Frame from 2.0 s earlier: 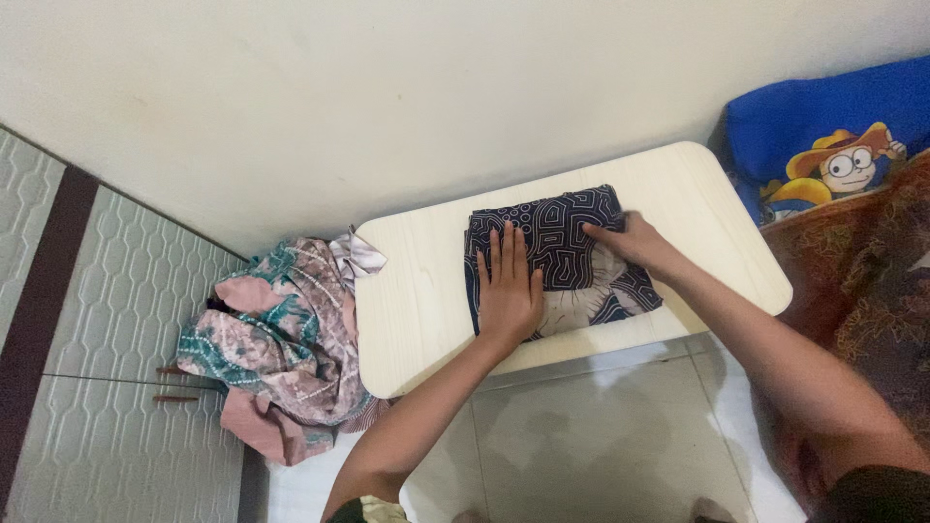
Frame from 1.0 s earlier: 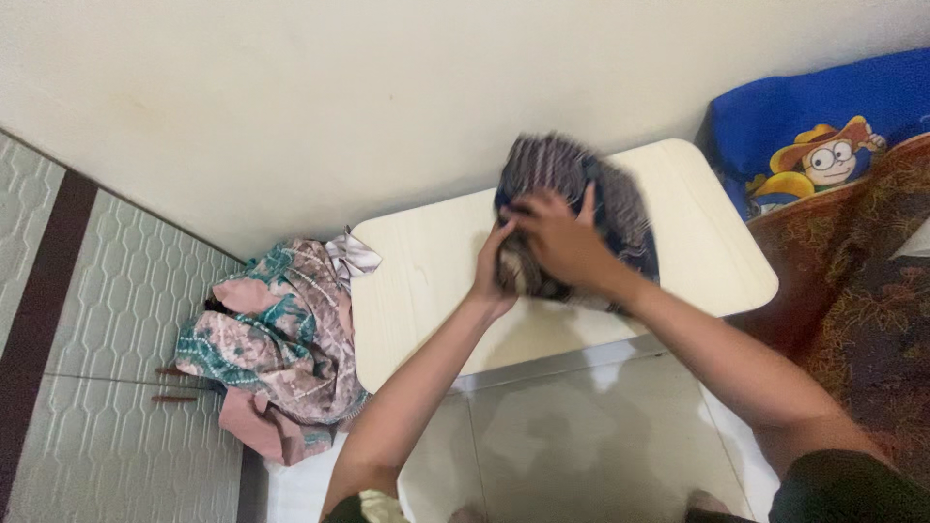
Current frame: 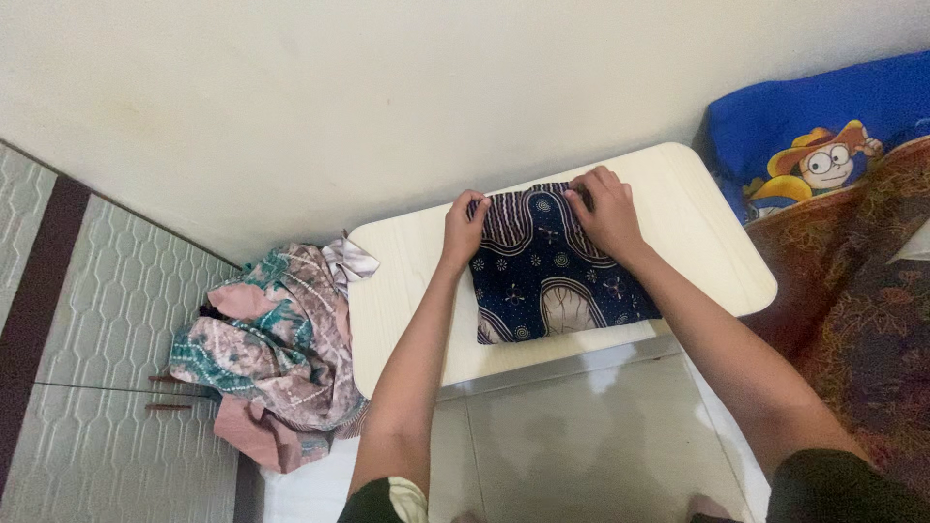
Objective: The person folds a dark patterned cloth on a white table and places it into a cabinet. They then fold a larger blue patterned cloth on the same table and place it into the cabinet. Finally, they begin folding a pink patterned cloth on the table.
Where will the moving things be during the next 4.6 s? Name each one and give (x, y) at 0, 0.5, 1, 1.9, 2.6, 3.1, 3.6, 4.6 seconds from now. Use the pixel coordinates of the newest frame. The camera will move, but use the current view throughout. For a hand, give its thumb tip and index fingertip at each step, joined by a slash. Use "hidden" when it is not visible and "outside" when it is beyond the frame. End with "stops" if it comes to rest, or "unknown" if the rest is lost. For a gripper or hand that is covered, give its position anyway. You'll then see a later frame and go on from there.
navy patterned cloth: (559, 264) (558, 261) (556, 261) (553, 258) (554, 253) (551, 253) (541, 261) (241, 339)
left hand: (487, 202)/(481, 201) (511, 204)/(505, 194) (534, 233)/(528, 207) (496, 249)/(460, 241) (541, 268)/(511, 232) (526, 264)/(496, 232) (485, 261)/(458, 256) (146, 429)/(129, 399)
right hand: (569, 196)/(575, 190) (567, 180)/(575, 180) (556, 226)/(552, 200) (592, 220)/(620, 199) (548, 259)/(546, 218) (559, 247)/(572, 200) (569, 248)/(607, 223) (299, 286)/(277, 236)

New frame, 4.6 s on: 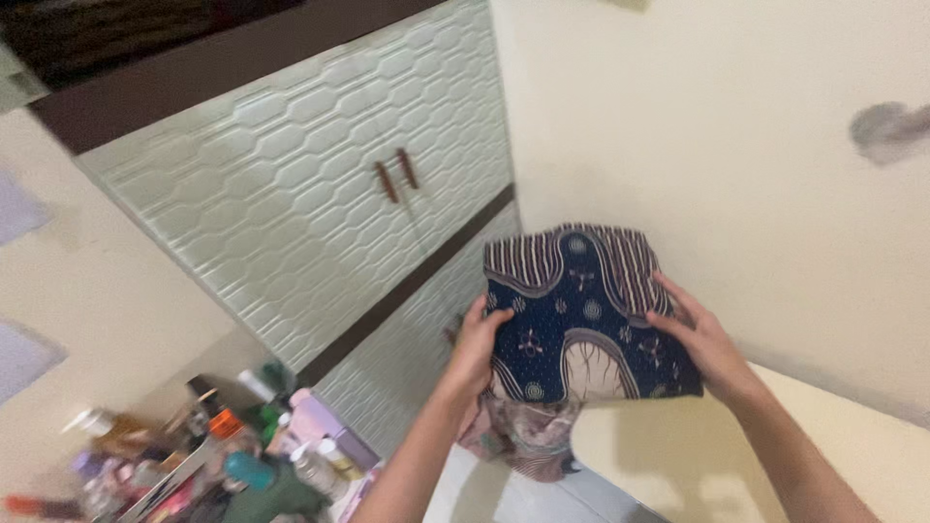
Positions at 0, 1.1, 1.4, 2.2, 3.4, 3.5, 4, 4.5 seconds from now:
navy patterned cloth: (584, 315) (361, 68) outside (409, 115) (391, 137) (389, 138) (393, 115) (392, 105)
left hand: (506, 315)/(502, 294) (246, 165)/(73, 4) (343, 104)/outside (394, 187)/(362, 135) (413, 175)/(372, 138) (411, 172)/(371, 135) (398, 139)/(371, 111) (414, 144)/(383, 117)
right hand: (652, 317)/(655, 278) (462, 37)/(434, 6) outside (445, 79)/(438, 64) (386, 142)/(379, 123) (388, 133)/(383, 114) (401, 114)/(393, 99) (426, 130)/(423, 88)

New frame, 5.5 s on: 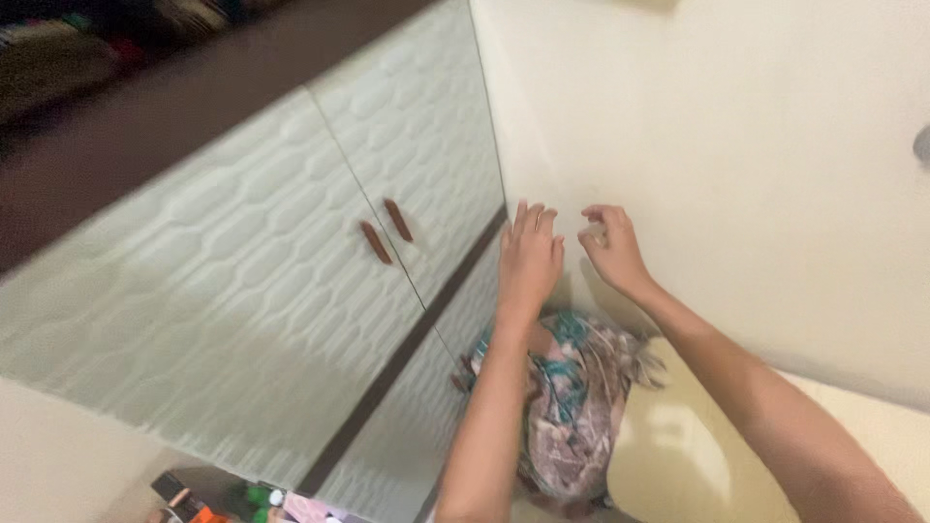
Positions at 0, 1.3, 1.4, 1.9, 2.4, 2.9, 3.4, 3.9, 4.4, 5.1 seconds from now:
pink and teal patterned cloth: (570, 407) (633, 375) (690, 373) (903, 460) (838, 487) (845, 500) (838, 498) (813, 483) (900, 506) (886, 483)
left hand: (559, 240)/(552, 213) (626, 305)/(617, 291) (674, 304)/(659, 287) (889, 377)/(880, 354) (827, 459)/(825, 441) (847, 505)/(836, 447) (795, 482)/(780, 427) (801, 464)/(780, 424) (828, 457)/(830, 431) (740, 428)/(758, 422)
right hand: (582, 239)/(585, 217) (674, 327)/(676, 323) (726, 324)/(731, 321) outside (897, 490)/(903, 475) (869, 460)/(873, 442) (881, 471)/outside (826, 450)/(859, 430) (861, 461)/(848, 429) (850, 512)/(852, 446)

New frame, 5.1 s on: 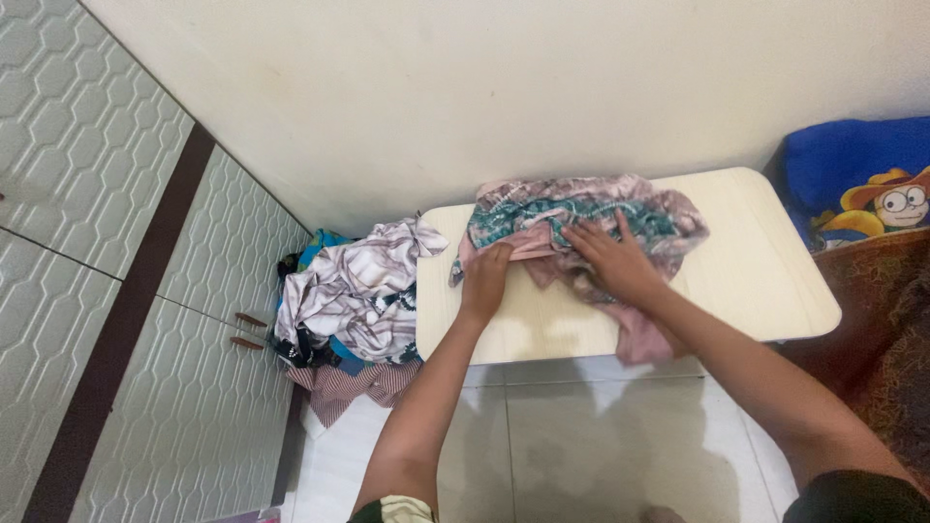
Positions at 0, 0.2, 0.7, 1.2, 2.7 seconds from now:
left hand: (500, 261)/(510, 249) (491, 265)/(501, 243) (525, 263)/(546, 234) (535, 275)/(551, 237) (542, 270)/(540, 238)
right hand: (584, 274)/(564, 227) (617, 253)/(580, 225) (572, 257)/(572, 224) (591, 251)/(580, 229) (648, 254)/(638, 234)

